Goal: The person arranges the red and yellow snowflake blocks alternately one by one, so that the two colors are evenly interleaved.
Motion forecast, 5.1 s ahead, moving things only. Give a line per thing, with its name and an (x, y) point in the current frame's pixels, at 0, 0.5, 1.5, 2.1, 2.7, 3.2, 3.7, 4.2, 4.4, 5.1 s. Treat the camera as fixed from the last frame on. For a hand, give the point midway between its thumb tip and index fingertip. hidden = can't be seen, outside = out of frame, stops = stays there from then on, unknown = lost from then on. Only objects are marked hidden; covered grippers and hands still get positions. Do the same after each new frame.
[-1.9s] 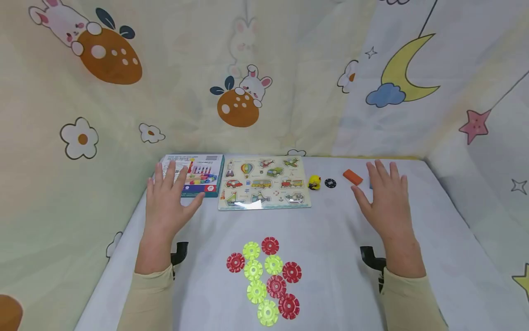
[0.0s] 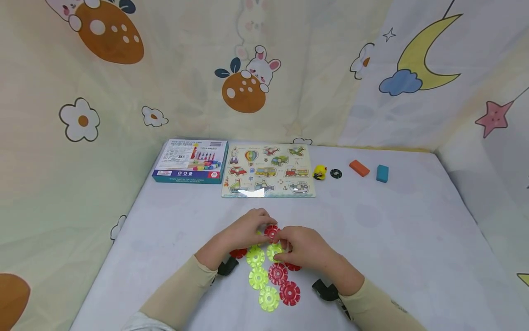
red snowflake block: (272, 233) (271, 233) (270, 233) (233, 203) (198, 202) (197, 209) stops
yellow snowflake block: (274, 252) (275, 251) (277, 253) (278, 256) (278, 256) (277, 256) (272, 238) (247, 208) (232, 204) (211, 209)
left hand: (277, 235) (276, 236) (274, 237) (236, 206) (202, 204) (200, 210) stops
right hand: (277, 254) (277, 257) (274, 255) (275, 260) (275, 260) (275, 263) (269, 242) (244, 211) (229, 206) (211, 212)

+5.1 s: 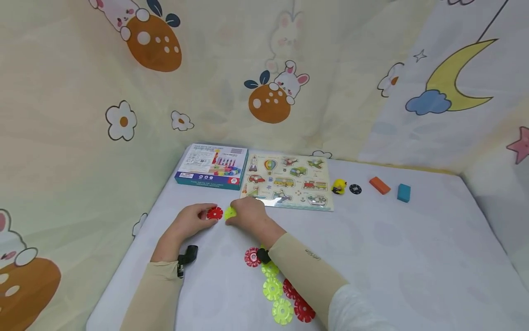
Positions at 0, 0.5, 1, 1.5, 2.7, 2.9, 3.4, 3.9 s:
red snowflake block: (252, 257) (252, 257) (252, 257) (252, 257) (252, 259) (254, 260) (260, 222) (249, 220)
left hand: (218, 214) (218, 214) (219, 215) (220, 215) (235, 217) stops
right hand: (230, 216) (234, 216) (246, 212) (257, 228) (253, 265) (253, 266) (256, 224) (249, 220)

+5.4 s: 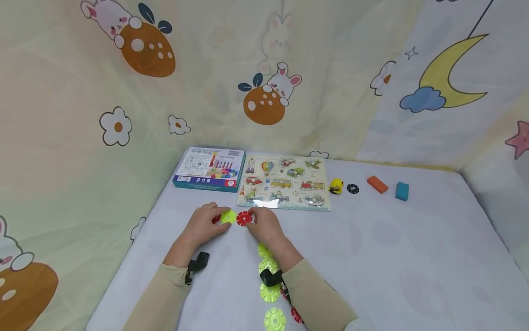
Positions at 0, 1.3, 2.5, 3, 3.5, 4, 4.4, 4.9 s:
yellow snowflake block: (264, 250) (267, 248) (273, 220) (263, 212) (261, 218) stops
left hand: (233, 219) (245, 220) (245, 220) (245, 220) (245, 220) (254, 220) (260, 222) (263, 221)
right hand: (248, 220) (266, 249) (270, 221) (261, 211) (264, 221) (265, 222) (267, 221) (273, 225)

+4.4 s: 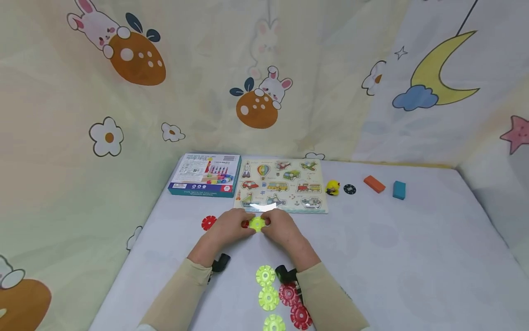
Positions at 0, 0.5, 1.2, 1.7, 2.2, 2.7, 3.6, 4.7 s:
red snowflake block: (303, 277) (303, 277) (303, 277) (304, 279) (289, 233) (273, 224) stops
left hand: (257, 226) (259, 225) (258, 226) (259, 226) (259, 226) (259, 227) (277, 227) (277, 228)
right hand: (263, 225) (269, 229) (299, 280) (306, 281) (289, 235) (274, 226) (281, 229) (258, 276)

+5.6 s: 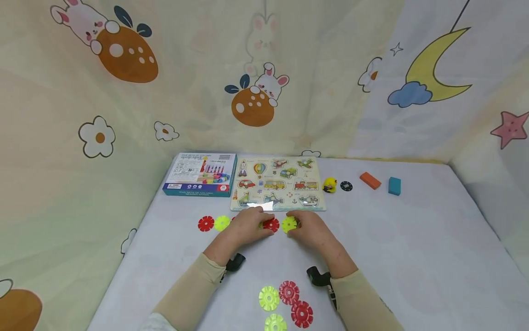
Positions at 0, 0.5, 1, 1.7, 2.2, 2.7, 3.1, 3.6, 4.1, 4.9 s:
red snowflake block: (288, 292) (288, 292) (288, 292) (289, 294) (291, 282) (310, 224) (304, 225) (305, 225) stops
left hand: (276, 227) (276, 227) (289, 227) (289, 227) (288, 227) (288, 228) (289, 228) (304, 224) stops
right hand: (289, 225) (294, 228) (294, 228) (287, 299) (288, 279) (310, 223) (310, 226) (311, 227) (287, 273) (271, 310)

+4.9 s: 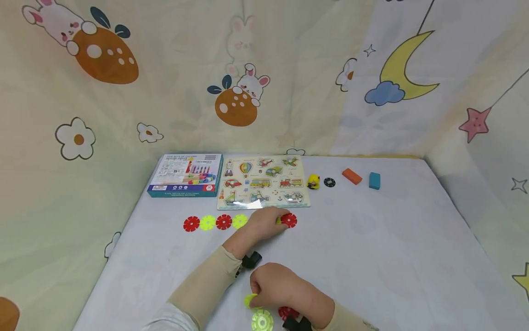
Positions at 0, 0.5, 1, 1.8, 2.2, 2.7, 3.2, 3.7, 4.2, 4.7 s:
yellow snowflake block: (250, 300) (288, 248) (309, 220) stops
red snowflake block: (288, 313) (288, 313) (288, 313) (288, 313) (288, 313) (295, 307) (302, 302) (309, 296) (307, 298) (328, 243)
yellow snowflake block: (262, 320) (262, 320) (262, 320) (262, 320) (262, 320) (262, 321) (281, 291) (298, 265) stops
left hand: (291, 221) (292, 222) (292, 222) (300, 223) (305, 221) stops
right hand: (257, 304) (288, 248) (311, 219) (313, 221) (313, 217) (270, 318) (275, 295) (310, 297) (308, 306) (321, 245)

